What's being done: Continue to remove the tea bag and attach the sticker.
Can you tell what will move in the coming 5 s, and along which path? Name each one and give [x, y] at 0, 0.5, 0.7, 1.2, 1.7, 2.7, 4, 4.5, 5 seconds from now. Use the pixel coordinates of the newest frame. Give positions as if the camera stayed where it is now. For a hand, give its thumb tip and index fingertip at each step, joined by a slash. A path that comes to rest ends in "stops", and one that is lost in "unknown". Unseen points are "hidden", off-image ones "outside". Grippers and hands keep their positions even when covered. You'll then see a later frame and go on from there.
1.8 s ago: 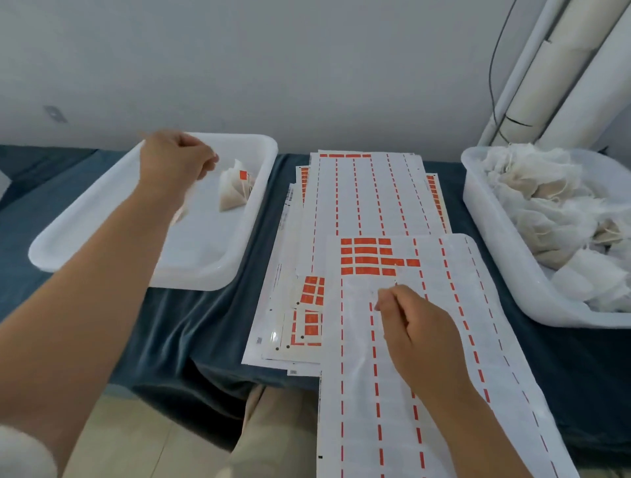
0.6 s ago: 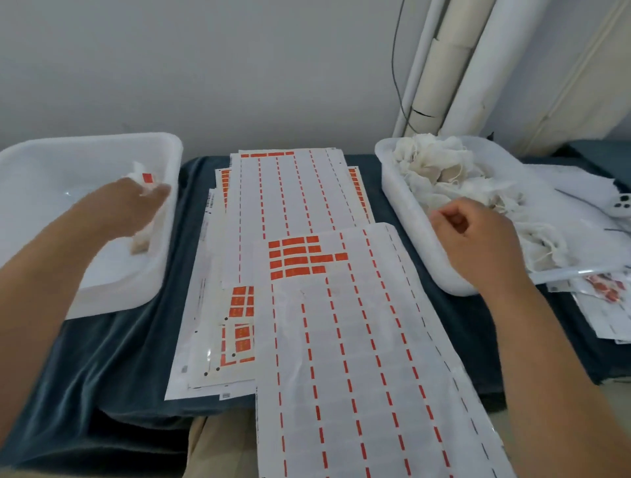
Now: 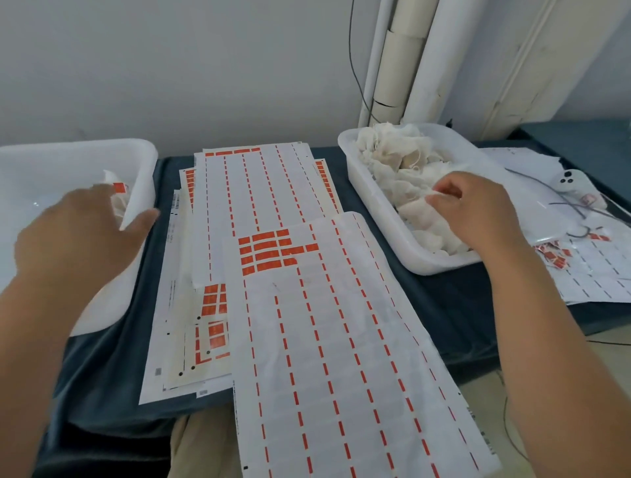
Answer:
white sheet of red stickers: [340, 350] [340, 350] [340, 350] [340, 350] [340, 350] [315, 356] [310, 359] [302, 358] [298, 359]
white tea bag: [426, 209] [356, 264] [327, 281] [299, 311] [295, 324] [323, 331] hidden [308, 335] [319, 333]
small red sticker: [253, 269] [253, 269] [253, 269] [253, 269] [253, 269] [253, 269] [269, 261] [273, 264] [281, 266]
left hand: [156, 204]/[108, 198] [390, 294]/[364, 220] [337, 283]/[348, 257] [309, 263]/[321, 273] [304, 288]/[317, 309] [235, 260]/[241, 269] [248, 273]/[252, 262] [254, 272]/[255, 266] [246, 274]/[243, 270]
right hand: [429, 192]/[433, 194] [347, 235]/[344, 229] [336, 258]/[328, 259] [318, 268]/[303, 266] [309, 297]/[324, 308] [355, 243]/[345, 281] [257, 276]/[259, 271] [261, 274]/[261, 279] [280, 264]/[278, 281]

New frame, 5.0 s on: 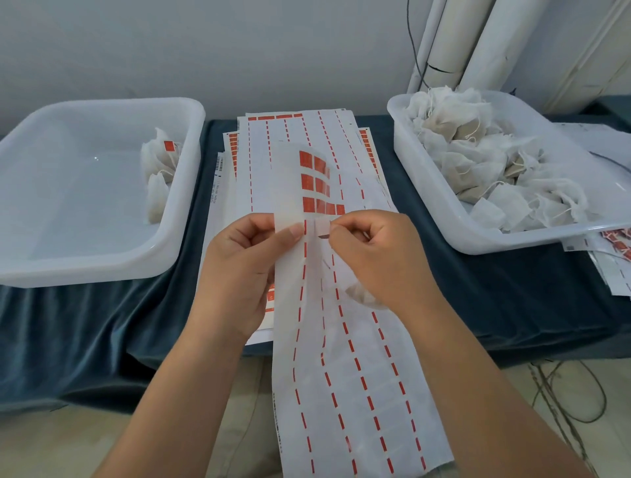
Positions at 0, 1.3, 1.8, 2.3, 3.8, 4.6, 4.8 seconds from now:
white sheet of red stickers: [350, 310] [342, 330] stops
white tea bag: [363, 295] [343, 320] [348, 315] [323, 312] [296, 334] [285, 335] [289, 337]
small red sticker: [323, 230] [335, 235] [333, 251] [331, 265] [337, 284] [331, 282] [327, 281]
left hand: [295, 230]/[290, 227] [325, 230]/[334, 230] [314, 260]/[327, 258] [328, 256]/[332, 262] [331, 292]/[345, 289] [314, 261]/[328, 278] [322, 265]/[329, 276]
right hand: [327, 223]/[325, 240] [342, 237]/[342, 249] [355, 247]/[332, 231] [359, 254]/[363, 218] [339, 274]/[340, 268] [340, 273]/[344, 267] [339, 268]/[341, 262]

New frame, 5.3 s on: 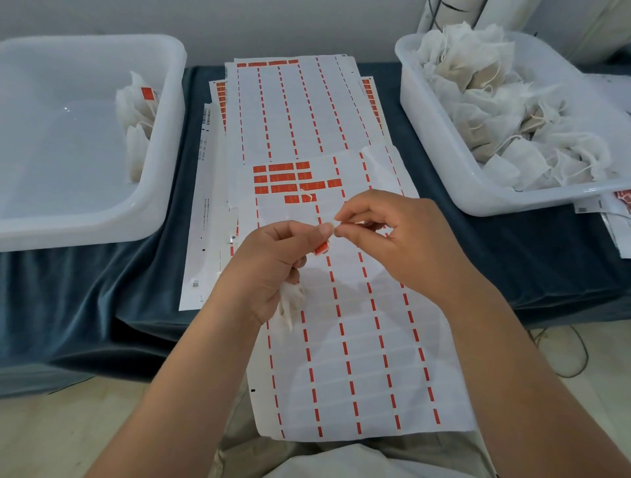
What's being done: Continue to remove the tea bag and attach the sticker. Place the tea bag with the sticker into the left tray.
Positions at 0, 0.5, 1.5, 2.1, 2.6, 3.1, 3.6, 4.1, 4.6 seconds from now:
white tea bag: [290, 305] [297, 304] [298, 296] [78, 91] [130, 128] [127, 105] stops
white tea bag: hidden hidden hidden hidden hidden hidden [492, 167] [398, 170] [340, 231]
small red sticker: [321, 245] [318, 233] [317, 224] outside [127, 85] hidden hidden hidden hidden
left hand: [331, 226]/[328, 242] [312, 217]/[305, 207] [304, 212]/[318, 213] outside [115, 70]/[129, 91] outside/[167, 24] [343, 172]/[352, 205] [419, 220]/[402, 133] [340, 213]/[365, 190]
right hand: [336, 224]/[334, 219] [310, 235]/[303, 244] [339, 227]/[325, 243] [314, 232]/[301, 252] [296, 205]/[284, 223] [483, 97]/[471, 117] [488, 169]/[484, 168] [383, 166]/[384, 158] [362, 208]/[359, 197]

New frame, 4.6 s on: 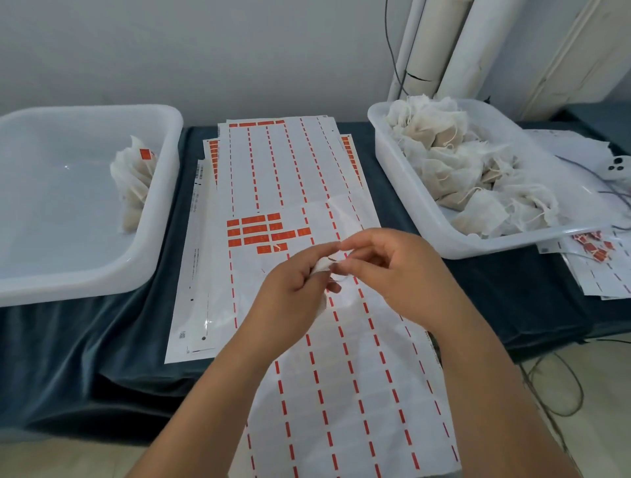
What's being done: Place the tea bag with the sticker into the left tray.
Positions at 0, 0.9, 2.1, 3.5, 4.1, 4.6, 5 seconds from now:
white sheet of red stickers: [330, 335] [330, 335] [315, 323] [315, 316] [310, 325] [311, 324] [327, 325]
white tea bag: [321, 281] [316, 297] [336, 322] hidden hidden [347, 314] [323, 329]
small red sticker: [272, 248] [272, 248] [272, 248] [283, 246] [285, 237] [331, 228] [309, 241]
left hand: [321, 263]/[343, 243] [314, 253]/[325, 277] [261, 229]/[256, 224] [273, 244]/[268, 229] [264, 248]/[261, 226] [253, 240]/[195, 203] [304, 250]/[319, 247]
right hand: [340, 260]/[337, 249] [358, 245]/[371, 267] [327, 242]/[326, 260] [287, 242]/[291, 256] [286, 234]/[289, 236] [337, 225]/[340, 227] [315, 240]/[311, 246]

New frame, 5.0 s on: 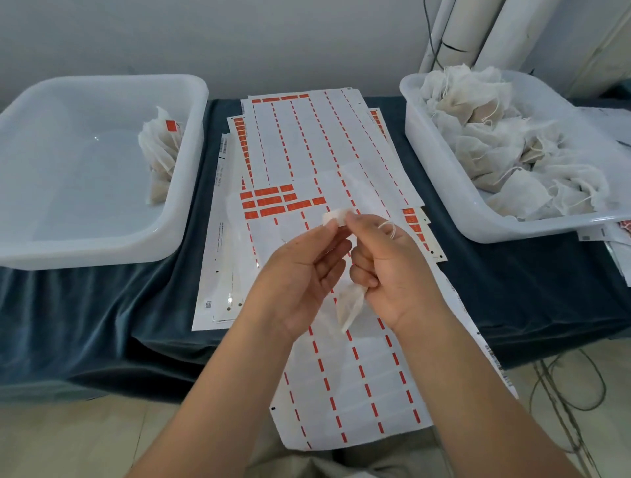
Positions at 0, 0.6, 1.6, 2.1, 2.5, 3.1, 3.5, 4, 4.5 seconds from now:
white tea bag: [350, 306] [352, 311] [332, 322] [331, 323] [331, 322] [330, 329] [327, 327] stops
small red sticker: [337, 217] hidden [350, 251] [351, 255] [347, 251] [353, 265] [353, 266] [337, 253] [342, 249]
left hand: [333, 226]/[347, 223] [335, 249]/[351, 245] [355, 245]/[357, 252] [352, 246]/[356, 257] [322, 232]/[345, 246] [351, 248]/[358, 257] [344, 248]/[353, 254] [330, 241]/[339, 243] [330, 229]/[345, 235]
right hand: [345, 215]/[340, 221] [332, 234]/[311, 252] [358, 214]/[360, 235] [354, 216]/[357, 237] [359, 215]/[359, 234] [356, 218]/[359, 237] [356, 221]/[356, 239] [341, 244]/[337, 257] [346, 244]/[345, 255]

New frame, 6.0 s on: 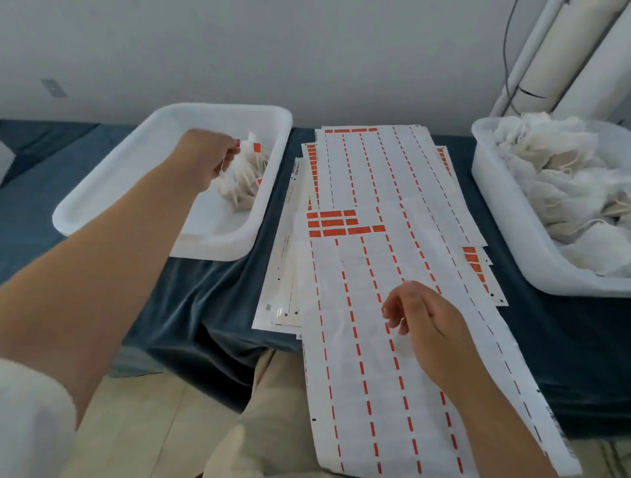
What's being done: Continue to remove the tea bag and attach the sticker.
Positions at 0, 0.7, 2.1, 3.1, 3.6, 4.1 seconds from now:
white tea bag: [235, 182] [271, 202] stops
white tea bag: hidden [582, 247] [485, 245] [412, 295] [379, 330] [377, 328]
small red sticker: [237, 144] hidden [217, 222] stops
left hand: [232, 145]/[234, 147] [288, 112]/[280, 107] [538, 259]/[505, 205] [440, 313]/[422, 279] [409, 299]/[405, 336] [405, 288]/[417, 308]
right hand: [409, 290]/[387, 313] [564, 247]/[572, 236] [501, 222]/[488, 202] [428, 274]/[438, 259] [415, 278]/[388, 301] [423, 277]/[441, 317]

